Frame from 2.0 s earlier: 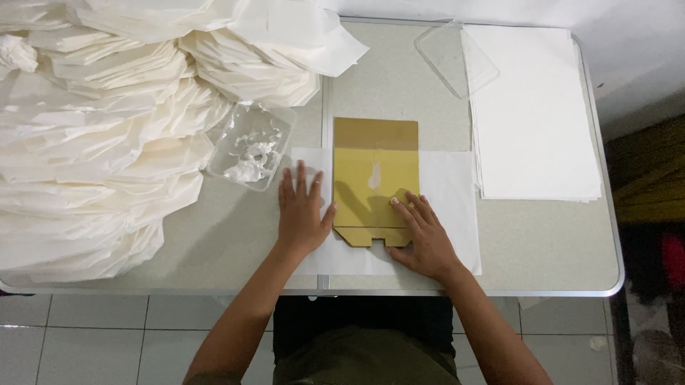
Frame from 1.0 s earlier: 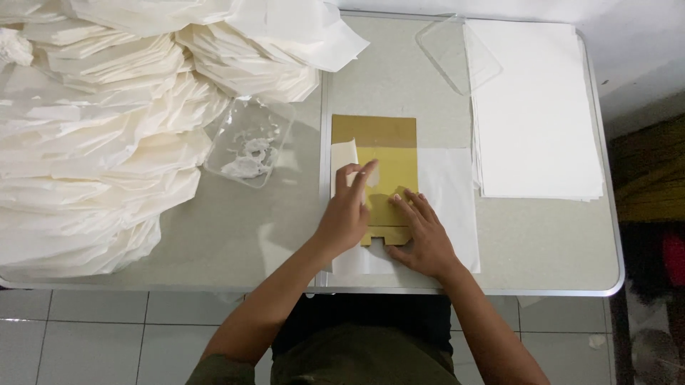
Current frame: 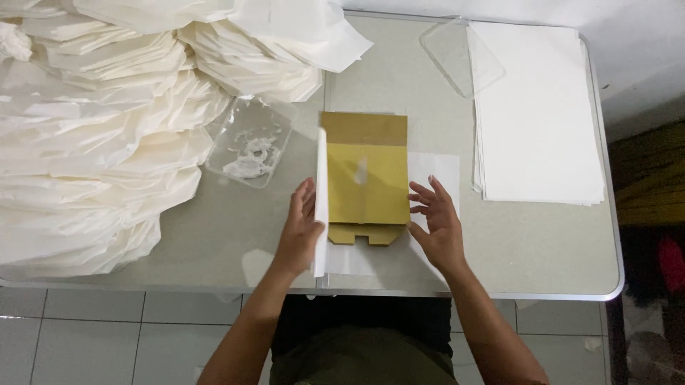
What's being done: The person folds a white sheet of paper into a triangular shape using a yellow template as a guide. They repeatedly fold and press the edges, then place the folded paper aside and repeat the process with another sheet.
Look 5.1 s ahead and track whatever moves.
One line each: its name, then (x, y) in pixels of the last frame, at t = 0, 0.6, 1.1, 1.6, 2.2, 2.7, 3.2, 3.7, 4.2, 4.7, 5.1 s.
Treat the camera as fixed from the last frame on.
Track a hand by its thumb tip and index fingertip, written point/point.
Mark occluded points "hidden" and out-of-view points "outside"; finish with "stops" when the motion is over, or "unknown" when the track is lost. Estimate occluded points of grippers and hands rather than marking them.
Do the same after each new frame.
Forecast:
white paper sheet: (387, 214) (382, 215) (388, 212) (396, 212) (398, 213) (403, 206) (408, 203) stops
yellow cardboard folding template: (365, 176) (364, 178) (373, 151) (373, 153) (373, 153) (381, 147) stops
left hand: (326, 227)/(310, 180) (327, 225)/(313, 180) (371, 234)/(357, 195) (351, 219)/(361, 200) (353, 221)/(364, 191) (361, 214)/(374, 182) (382, 224)/(383, 179) (383, 228)/(380, 173) (376, 276)/(372, 219) (365, 197)/(362, 165) (382, 204)/(369, 167)
right hand: (408, 225)/(429, 177) (427, 132)/(463, 106) (393, 190)/(403, 154) (417, 207)/(401, 176) (422, 216)/(407, 176) (426, 214)/(412, 174) (432, 208)/(415, 167) (387, 199)/(374, 163) (385, 192)/(372, 166) (387, 191)/(377, 163) (387, 192)/(378, 164)

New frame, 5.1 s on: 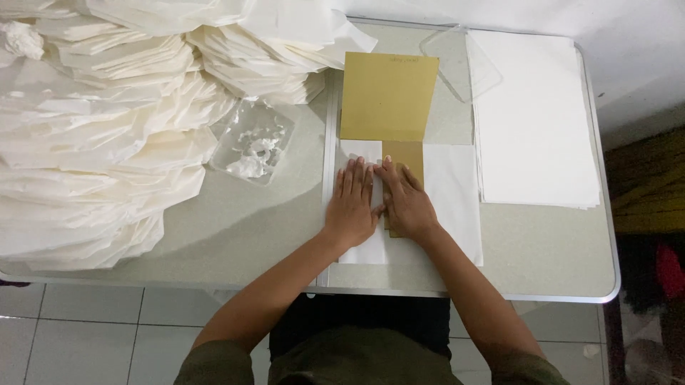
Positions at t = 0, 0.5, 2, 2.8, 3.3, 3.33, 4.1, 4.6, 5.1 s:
left hand: (383, 205)/(370, 169) (382, 209)/(372, 168) (373, 201)/(375, 168) (384, 208)/(367, 162) (376, 211)/(362, 155) (376, 211)/(362, 155) (375, 212)/(363, 156) (366, 210)/(362, 157) (366, 207)/(363, 157)
right hand: (387, 193)/(379, 166) (389, 194)/(389, 158) (245, 197)/(232, 153) (403, 155)/(380, 142) (377, 167)/(377, 150) (376, 167)/(377, 149) (370, 179)/(376, 158) (373, 196)/(377, 174) (378, 203)/(377, 186)

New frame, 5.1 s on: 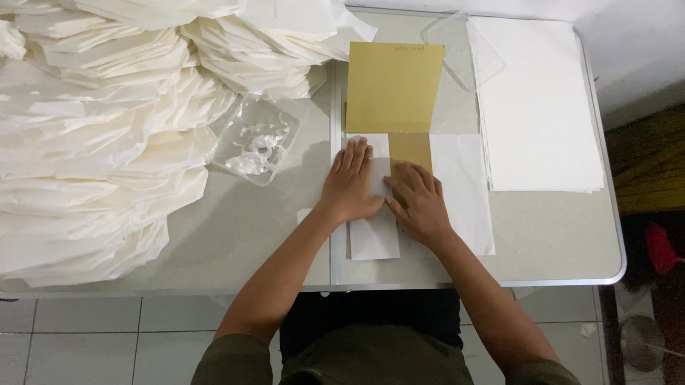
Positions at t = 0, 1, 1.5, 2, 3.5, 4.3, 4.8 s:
right hand: (388, 196)/(385, 179) (390, 235)/(390, 216) (386, 258)/(391, 230) (392, 240)/(400, 212) (385, 268)/(391, 241) (385, 264)/(391, 232) (380, 265)/(389, 233)

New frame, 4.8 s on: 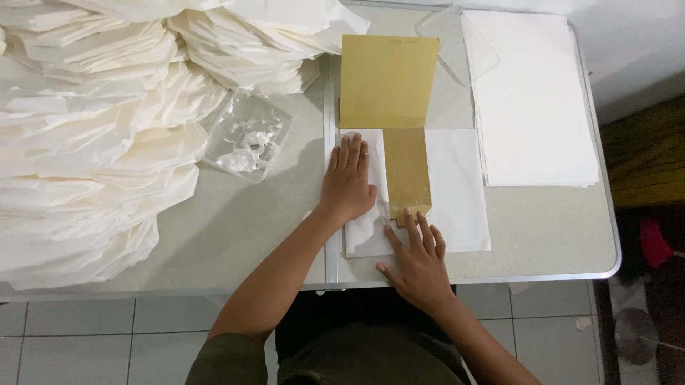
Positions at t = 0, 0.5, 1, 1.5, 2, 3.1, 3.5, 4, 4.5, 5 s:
white paper sheet: (413, 191) (413, 192) (412, 191) (413, 192) (413, 193) (385, 194) stops
left hand: (367, 188)/(364, 145) (368, 187)/(364, 145) (370, 182)/(363, 143) (371, 183)/(364, 142) (369, 185)/(365, 145) (371, 187)/(367, 147) (378, 189)/(366, 146) (377, 184)/(367, 145) (387, 187)/(366, 145) (387, 187)/(365, 145)
right hand: (376, 263)/(384, 230) (374, 266)/(384, 232) (370, 274)/(384, 231) (378, 280)/(387, 238) (454, 207)/(491, 178) (396, 191)/(412, 149) (385, 194)/(397, 154) (387, 194)/(398, 157) (386, 187)/(412, 147) (381, 168)/(416, 128)

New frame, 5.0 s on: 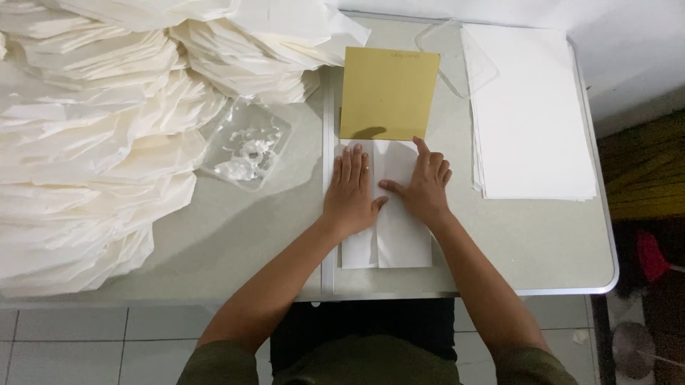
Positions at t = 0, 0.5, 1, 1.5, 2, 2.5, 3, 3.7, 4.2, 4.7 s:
white paper sheet: (385, 203) (386, 203) (386, 202) (384, 202) (384, 202) (385, 202) (382, 203) (383, 203) (382, 201) (380, 234)
left hand: (386, 199)/(365, 156) (388, 199)/(364, 156) (388, 198)/(370, 156) (379, 189)/(380, 162) (389, 193)/(381, 161) (389, 195)/(382, 163) (396, 261)/(392, 201) (402, 241)/(388, 189) (389, 296)/(381, 231) (371, 138)/(354, 104)
right hand: (380, 179)/(416, 140) (369, 151)/(412, 107) (374, 142)/(413, 106) (380, 210)/(415, 170) (375, 240)/(405, 194) (378, 266)/(406, 215) (381, 265)/(412, 209) (409, 234)/(442, 179) (413, 253)/(411, 217) (431, 119)/(456, 90)

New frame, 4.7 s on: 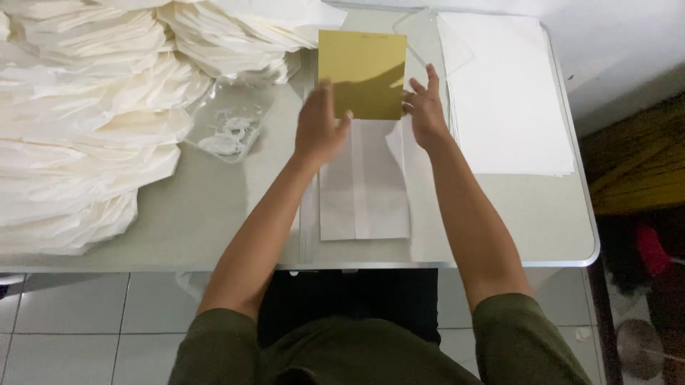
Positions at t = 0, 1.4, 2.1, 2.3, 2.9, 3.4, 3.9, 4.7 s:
white paper sheet: (364, 180) (364, 180) (364, 180) (364, 180) (364, 180) (361, 208) (358, 202) (355, 194)
yellow cardboard folding template: (362, 108) (358, 150) (359, 149) (359, 148) (360, 146) (360, 146) (358, 144) (353, 134)
left hand: (347, 110)/(330, 78) (339, 147)/(347, 125) (356, 146)/(349, 121) (359, 150)/(346, 123) (360, 154)/(347, 123) (361, 155)/(347, 124) (359, 159)/(347, 128) (352, 156)/(359, 159)
right hand: (405, 92)/(430, 67) (379, 125)/(373, 99) (367, 143)/(359, 111) (368, 140)/(364, 107) (372, 249)/(364, 193) (385, 219)/(371, 193) (383, 190)/(385, 138) (364, 163)/(383, 129)

